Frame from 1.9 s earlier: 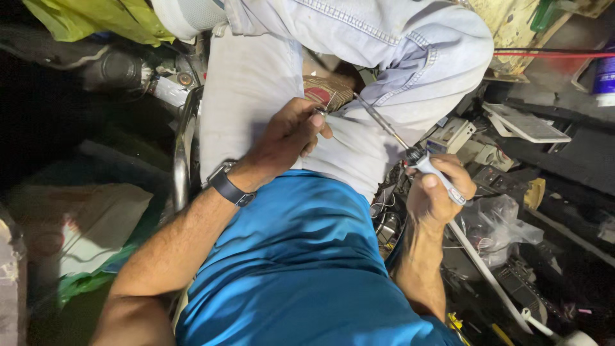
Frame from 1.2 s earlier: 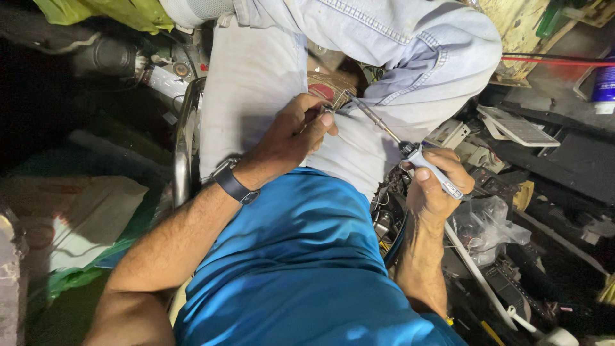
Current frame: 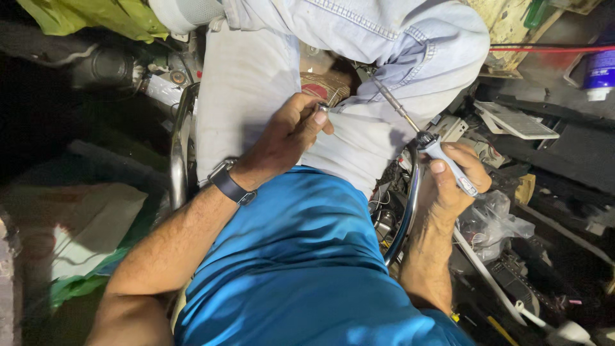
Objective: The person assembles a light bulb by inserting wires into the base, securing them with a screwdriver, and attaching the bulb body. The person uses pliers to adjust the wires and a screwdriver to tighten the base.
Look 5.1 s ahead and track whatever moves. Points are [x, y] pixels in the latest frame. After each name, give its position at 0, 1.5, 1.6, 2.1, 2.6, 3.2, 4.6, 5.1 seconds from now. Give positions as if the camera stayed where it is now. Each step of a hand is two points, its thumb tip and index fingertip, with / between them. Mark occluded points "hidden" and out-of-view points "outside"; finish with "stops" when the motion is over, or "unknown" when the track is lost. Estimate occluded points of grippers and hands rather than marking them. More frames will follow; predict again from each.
metal bulb base cap: [322, 109] [345, 89] [350, 90] [365, 90] [378, 84] [371, 92] [371, 112] [327, 166]
soldering iron with pale blue handle: [429, 144] hidden hidden hidden hidden outside outside hidden
small yellow screwdriver: hidden hidden hidden [351, 124] [413, 125] [423, 135] [424, 146] hidden
left hand: [322, 115]/[326, 112] [347, 104]/[355, 83] [350, 105]/[357, 81] [363, 107]/[380, 89] [377, 101]/[389, 63] [370, 108]/[384, 73] [361, 123]/[383, 96] [324, 177]/[339, 153]
right hand: [439, 165]/[446, 150] [328, 115]/[333, 109] [329, 121]/[334, 117] [359, 130]/[339, 126] [407, 133]/[412, 119] [412, 137]/[436, 126] [415, 146]/[434, 138] [365, 188]/[357, 167]

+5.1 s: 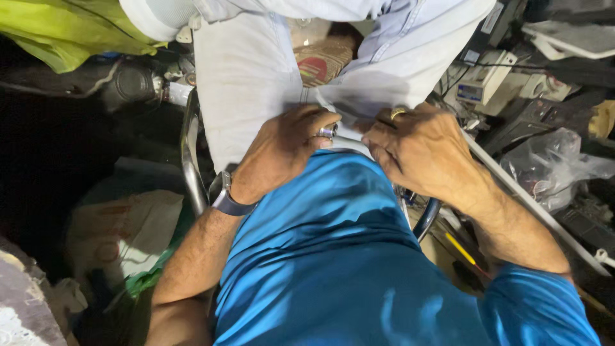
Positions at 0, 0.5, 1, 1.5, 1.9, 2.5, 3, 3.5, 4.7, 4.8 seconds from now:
metal bulb base cap: [328, 131] [325, 130] [326, 136] [328, 134] [326, 131] [316, 101] [329, 85] [320, 14] outside outside
small yellow screwdriver: hidden hidden hidden hidden hidden [428, 101] [459, 67] [507, 4] [370, 10] [369, 9]
left hand: [327, 144]/[337, 114] [330, 143]/[328, 120] [328, 142]/[328, 120] [324, 145]/[332, 118] [320, 143]/[330, 118] [318, 117]/[328, 84] [334, 106]/[341, 68] [310, 18]/outside outside outside
right hand: [372, 147]/[360, 126] [358, 153]/[350, 132] [348, 143]/[351, 132] [348, 142]/[347, 129] [344, 137]/[344, 125] [404, 98]/[407, 92] [422, 60]/[427, 43] [487, 21]/outside [379, 45]/[382, 14] [379, 43]/[381, 8]

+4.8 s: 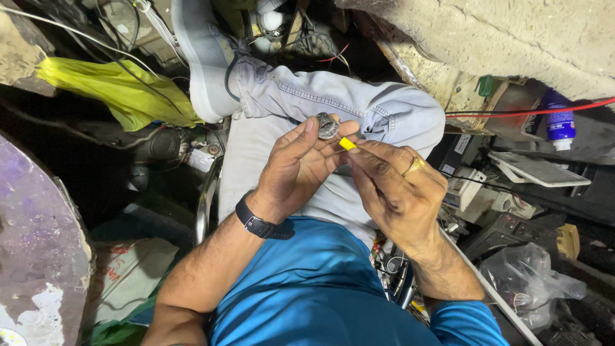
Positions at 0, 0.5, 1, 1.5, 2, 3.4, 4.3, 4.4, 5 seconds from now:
metal bulb base cap: [326, 126] [320, 154] [315, 174] [328, 196] [328, 202] [326, 209] stops
small yellow screwdriver: [348, 144] [326, 174] hidden hidden hidden hidden hidden hidden hidden
left hand: [309, 121]/[335, 123] [316, 162]/[324, 144] [315, 186]/[320, 169] [327, 209]/[330, 190] [325, 212]/[334, 193] [320, 218]/[331, 199] stops
right hand: [354, 162]/[353, 146] [327, 182]/[346, 172] [317, 196]/[330, 178] [546, 191]/[568, 188] unknown

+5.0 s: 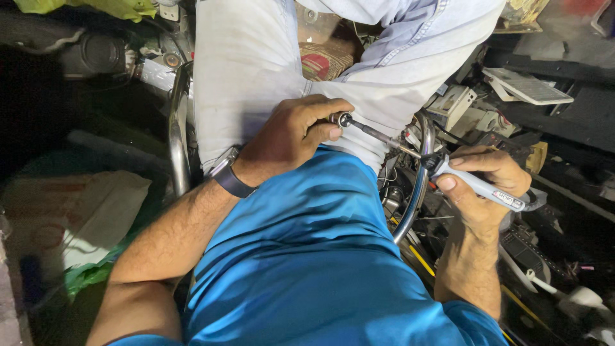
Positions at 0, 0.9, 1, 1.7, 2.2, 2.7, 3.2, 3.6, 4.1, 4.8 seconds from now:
metal bulb base cap: [342, 119] [343, 115] [345, 114] [333, 106] [388, 75] [432, 38] [415, 34] [401, 20] outside [387, 7]
soldering iron with pale blue handle: [437, 165] [453, 166] [458, 165] outside outside outside outside outside hidden hidden
small yellow screwdriver: hidden [326, 117] [328, 116] hidden hidden [432, 63] [420, 56] [407, 50] [380, 63] [488, 4]
left hand: [336, 133]/[349, 107] [344, 131]/[346, 106] [344, 129]/[348, 103] [332, 119]/[339, 98] [381, 97]/[392, 59] [424, 61]/[437, 23] [420, 37]/[435, 25] [390, 18]/[418, 13] outside [395, 39]/outside
right hand: [444, 178]/[457, 167] [462, 175]/[471, 164] [466, 175]/[476, 165] outside outside [406, 72]/[398, 47] [409, 62]/[384, 60] [414, 40]/[382, 64] [365, 65]/[351, 83] [449, 41]/[461, 10]

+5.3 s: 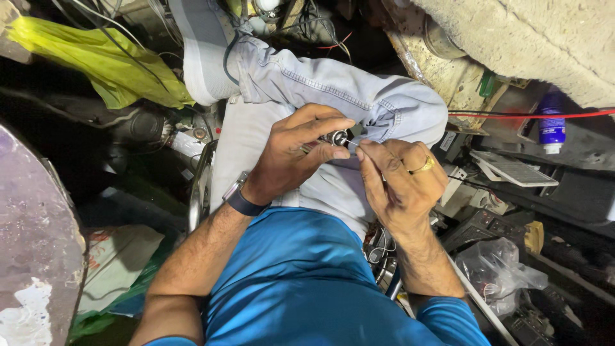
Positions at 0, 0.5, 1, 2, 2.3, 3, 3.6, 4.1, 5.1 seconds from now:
metal bulb base cap: [338, 137] outside outside [328, 139] [318, 185] [242, 150] [280, 163] [304, 171] [301, 156]
small yellow screwdriver: [361, 147] outside outside hidden hidden hidden hidden hidden hidden
white LED bulb body with wires: hidden hidden hidden [370, 160] [352, 199] [328, 185] [325, 183] [333, 191] [330, 186]
left hand: [345, 157]/[348, 125] [351, 14]/outside outside [365, 142]/[361, 139] [343, 183]/[339, 182] [276, 141]/[271, 137] [278, 158]/[285, 153] [328, 177]/[330, 154] [328, 155]/[324, 158]
right hand: [360, 152]/[365, 144] outside unknown

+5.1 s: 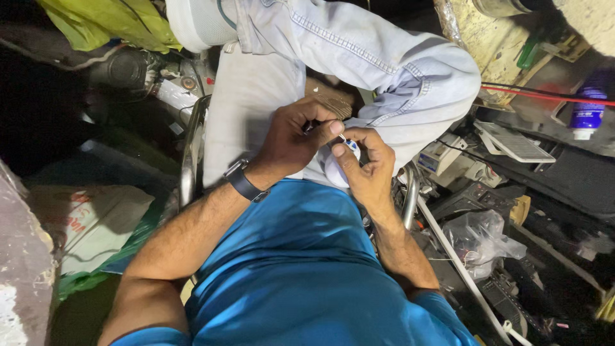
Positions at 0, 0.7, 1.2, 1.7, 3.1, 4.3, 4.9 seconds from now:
metal bulb base cap: [309, 126] [310, 117] [324, 108] [321, 115] [330, 123] [332, 133] [338, 149]
white LED bulb body with wires: [341, 163] [370, 168] [361, 133] [342, 134] [330, 149] [310, 139] [320, 150]
left hand: [340, 127]/[336, 129] [294, 110]/[318, 103] [306, 101]/[330, 97] [307, 115]/[326, 103] [324, 133]/[330, 109] [335, 149]/[330, 126] [340, 159]/[335, 139]
right hand: [340, 145]/[343, 138] [356, 156]/[359, 154] [347, 127]/[358, 125] [329, 124]/[344, 126] [336, 128]/[336, 123] [347, 142]/[339, 125] [348, 145]/[340, 129]

